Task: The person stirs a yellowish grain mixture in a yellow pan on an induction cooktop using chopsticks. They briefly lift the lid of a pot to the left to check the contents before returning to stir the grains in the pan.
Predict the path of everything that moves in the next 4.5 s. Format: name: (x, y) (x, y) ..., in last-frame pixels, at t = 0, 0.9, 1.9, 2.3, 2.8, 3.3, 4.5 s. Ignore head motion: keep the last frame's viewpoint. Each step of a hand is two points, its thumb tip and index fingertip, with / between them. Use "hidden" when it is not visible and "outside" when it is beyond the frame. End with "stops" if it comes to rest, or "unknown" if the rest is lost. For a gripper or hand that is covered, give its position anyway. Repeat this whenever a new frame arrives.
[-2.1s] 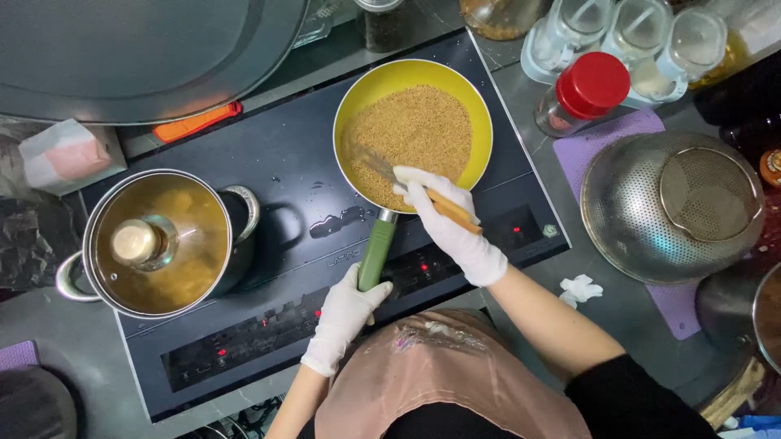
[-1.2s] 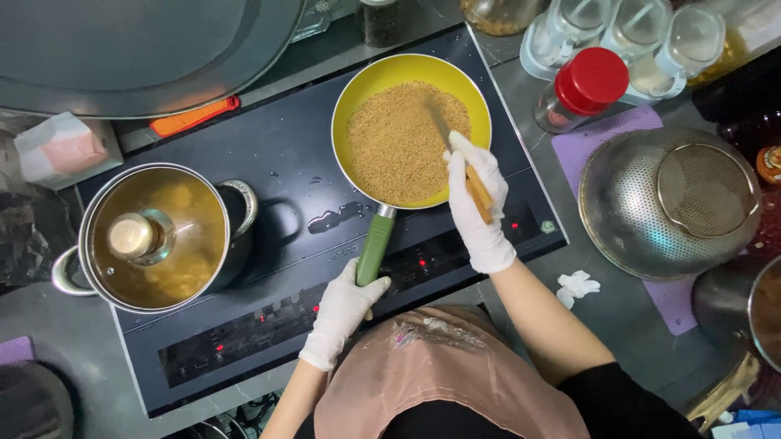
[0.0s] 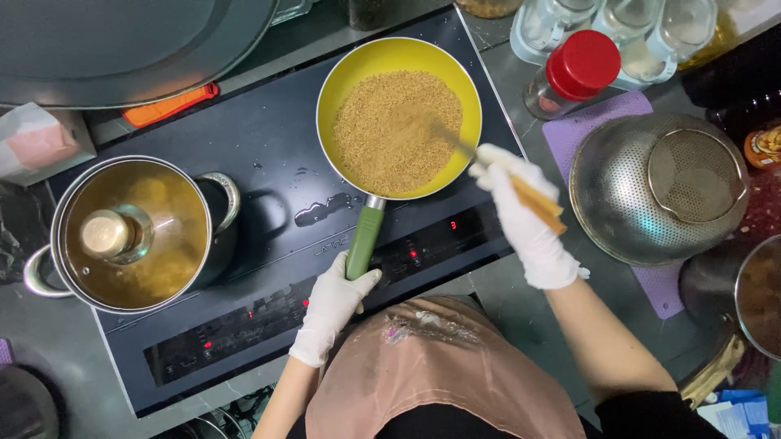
wooden-handled metal chopsticks: (498, 174) (449, 188) (480, 173) (412, 195) (423, 168) (490, 169) (523, 155)
right hand: (494, 170)/(481, 153) (436, 185)/(427, 170) (474, 162)/(465, 148) (397, 196)/(388, 179) (410, 166)/(402, 144) (483, 166)/(479, 145) (514, 133)/(502, 137)

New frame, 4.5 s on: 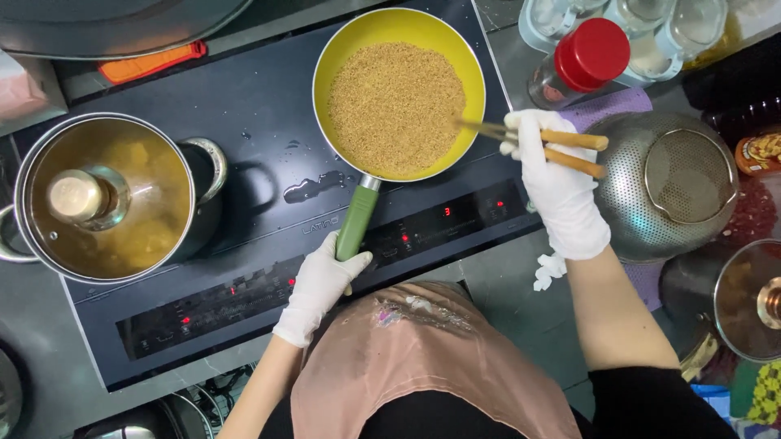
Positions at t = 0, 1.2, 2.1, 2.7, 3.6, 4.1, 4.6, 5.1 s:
wooden-handled metal chopsticks: (531, 143) (486, 116) (420, 125) (440, 158) (443, 167) (437, 188) (469, 186) (518, 169)
right hand: (525, 118)/(510, 122) (483, 111)/(482, 93) (412, 120)/(405, 104) (429, 155)/(420, 141) (438, 160)/(431, 147) (433, 190)/(425, 175) (460, 182)/(451, 167) (508, 146)/(495, 146)

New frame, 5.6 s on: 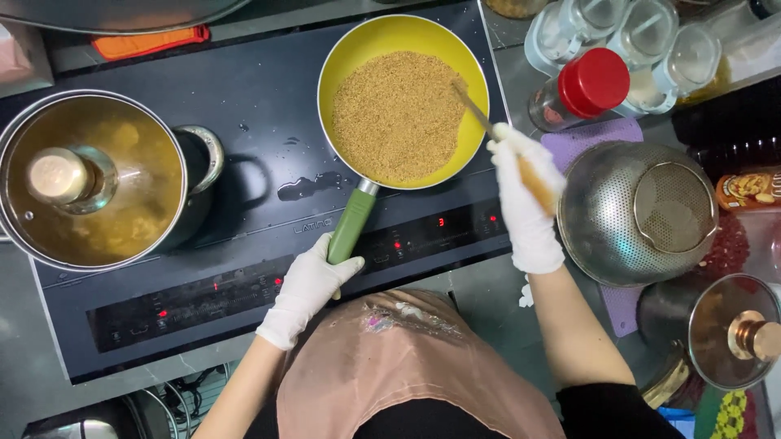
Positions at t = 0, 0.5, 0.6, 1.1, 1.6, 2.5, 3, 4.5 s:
wooden-handled metal chopsticks: (504, 146) (455, 163) (474, 148) (415, 157) (445, 196) (491, 166) (470, 203) (429, 194)
left hand: (371, 267)/(351, 241) (367, 267)/(349, 245) (365, 268)/(349, 246) (365, 268)/(349, 244) (367, 267)/(349, 247) (368, 268)/(350, 243) (366, 268)/(349, 242) (370, 253)/(369, 224)
right hand: (501, 140)/(500, 127) (453, 162)/(447, 148) (473, 148)/(470, 128) (407, 158)/(404, 137) (445, 192)/(438, 174) (491, 162)/(485, 145) (461, 200)/(455, 185) (424, 194)/(416, 179)

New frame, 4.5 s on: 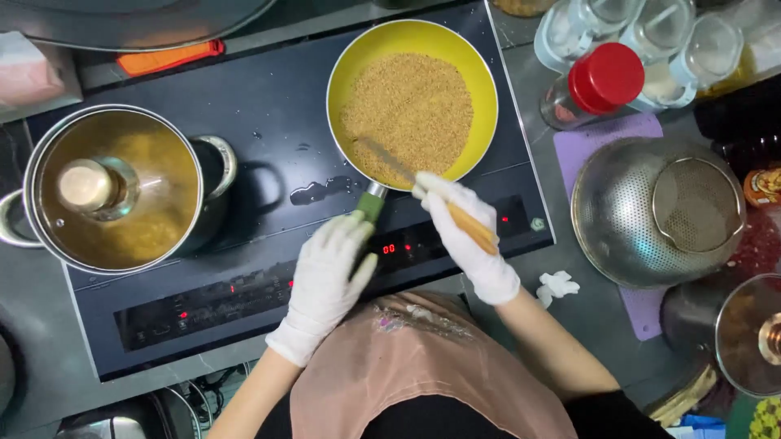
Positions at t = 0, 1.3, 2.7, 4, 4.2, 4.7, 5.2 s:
wooden-handled metal chopsticks: (430, 195) (453, 175) (518, 175) (565, 170) (552, 161) (458, 195) (467, 178)
left hand: (374, 254)/(372, 226) (364, 265)/(343, 222) (358, 266)/(339, 216) (349, 241)/(333, 250) (353, 251)/(337, 223) (344, 261)/(324, 226) (338, 262)/(320, 228)
right hand: (425, 195)/(416, 180) (461, 178)/(453, 157) (530, 169)/(518, 155) (581, 160)/(571, 148) (561, 153)/(558, 135) (456, 195)/(452, 175) (463, 190)/(460, 170)

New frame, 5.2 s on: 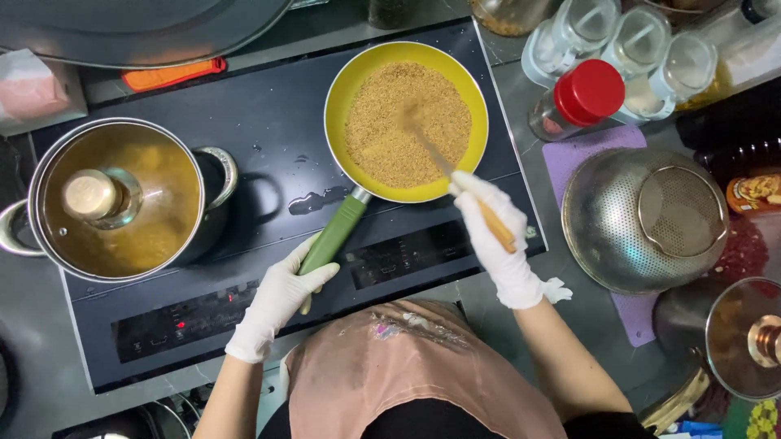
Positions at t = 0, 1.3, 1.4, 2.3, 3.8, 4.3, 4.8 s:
wooden-handled metal chopsticks: (461, 187) (459, 171) (430, 188) (476, 166) (508, 195) (518, 186) (509, 166)
right hand: (457, 198)/(454, 178) (461, 180)/(456, 159) (430, 198)/(424, 179) (490, 174)/(484, 153) (519, 188)/(507, 180) (519, 176)/(518, 167) (513, 162)/(511, 149)

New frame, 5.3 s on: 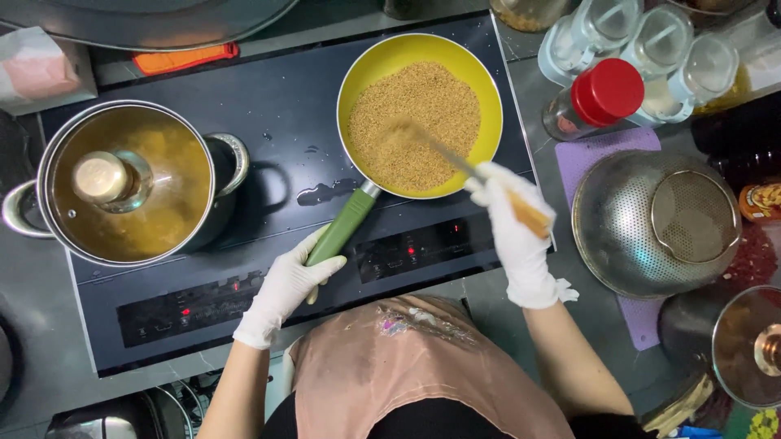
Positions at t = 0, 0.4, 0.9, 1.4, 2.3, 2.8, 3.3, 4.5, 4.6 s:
wooden-handled metal chopsticks: (483, 182) (450, 195) (469, 148) (480, 153) (441, 188) (480, 145) (499, 173) (446, 181) (479, 161)
right hand: (491, 184)/(486, 168) (442, 207)/(442, 189) (473, 164)/(471, 141) (486, 171)/(486, 146) (456, 199)/(447, 175) (489, 162)/(490, 135) (525, 184)/(512, 164) (448, 196)/(450, 179) (490, 174)/(488, 156)

